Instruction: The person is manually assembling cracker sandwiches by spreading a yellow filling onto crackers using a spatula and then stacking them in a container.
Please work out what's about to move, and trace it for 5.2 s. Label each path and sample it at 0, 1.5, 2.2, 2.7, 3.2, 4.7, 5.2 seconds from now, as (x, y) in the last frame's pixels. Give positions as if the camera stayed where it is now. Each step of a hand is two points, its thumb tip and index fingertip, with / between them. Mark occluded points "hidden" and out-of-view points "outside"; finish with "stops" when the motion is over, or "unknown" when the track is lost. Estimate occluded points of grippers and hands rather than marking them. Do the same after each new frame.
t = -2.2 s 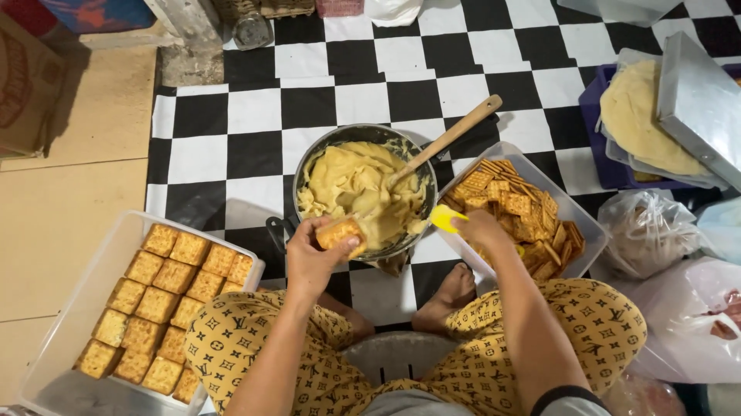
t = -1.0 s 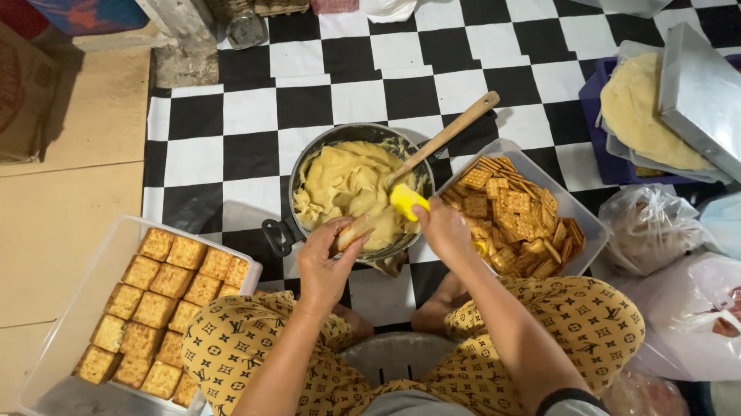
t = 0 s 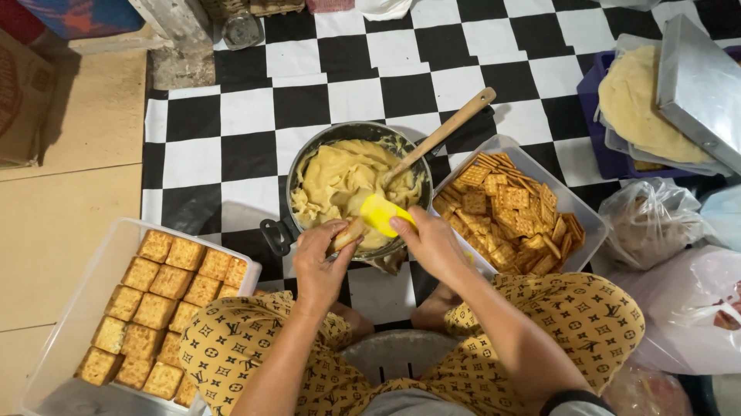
yellow spatula: (403, 222) (403, 228) (392, 238) (426, 213) (449, 211) (394, 231) (407, 220)
right hand: (393, 221)/(408, 231) (393, 226)/(408, 237) (381, 238)/(400, 242) (417, 212)/(433, 220) (438, 211)/(455, 219) (380, 231)/(397, 232) (397, 222)/(414, 228)

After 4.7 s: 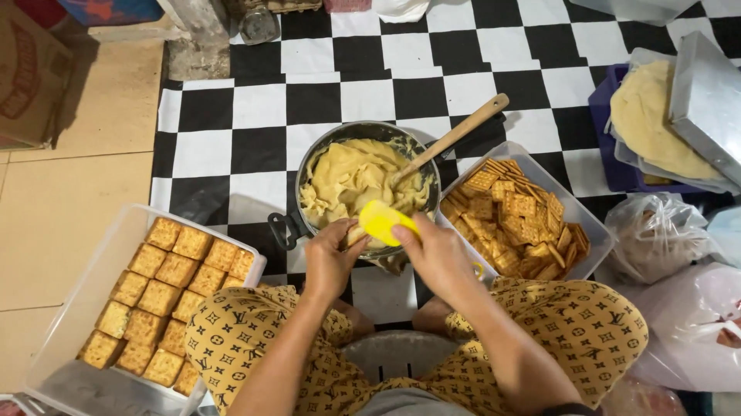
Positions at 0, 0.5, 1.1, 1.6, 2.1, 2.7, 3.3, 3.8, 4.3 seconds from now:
yellow spatula: (405, 229) (417, 219) (482, 228) (405, 236) (474, 223) (504, 188) (458, 184) (447, 190) (458, 193)
filled cracker sandwich: (357, 235) (363, 233) (356, 237) (358, 237) (339, 242) (160, 292) (127, 350) (118, 360) (121, 355)
left hand: (371, 241)/(358, 225) (373, 239)/(361, 221) (373, 246)/(346, 221) (370, 244)/(358, 228) (342, 247)/(328, 231) (145, 298)/(181, 280) (128, 359)/(128, 367) (120, 372)/(119, 367) (118, 367)/(120, 369)
right hand: (391, 228)/(407, 231) (408, 220)/(424, 227) (474, 228)/(487, 235) (396, 235)/(411, 242) (463, 217)/(481, 226) (502, 193)/(526, 199) (448, 182)/(469, 197) (438, 188)/(450, 186) (446, 188)/(459, 187)

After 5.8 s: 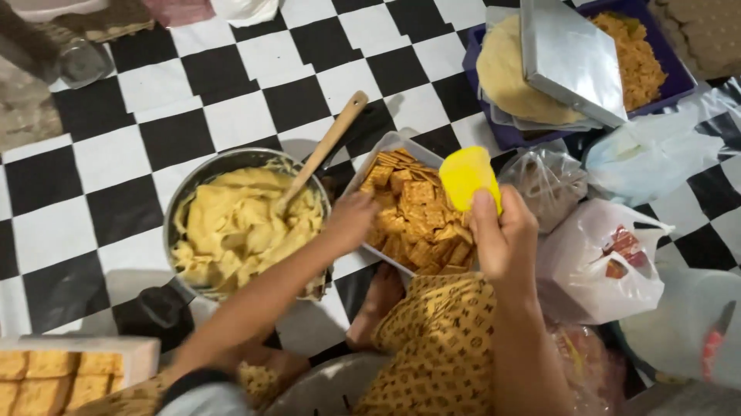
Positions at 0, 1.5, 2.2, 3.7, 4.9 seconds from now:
yellow spatula: (482, 201) (346, 168) (239, 233) (235, 270) (240, 302)
square cracker: hidden hidden (192, 300) (214, 288) (198, 306)
left hand: (373, 220)/(376, 209) (334, 216)/(329, 214) (178, 306)/(187, 303) (190, 297)/(199, 282) (179, 316)/(190, 295)
right hand: (484, 187)/(473, 221) (357, 184)/(354, 192) (234, 241)/(232, 239) (235, 280)/(238, 279) (263, 308)/(251, 296)

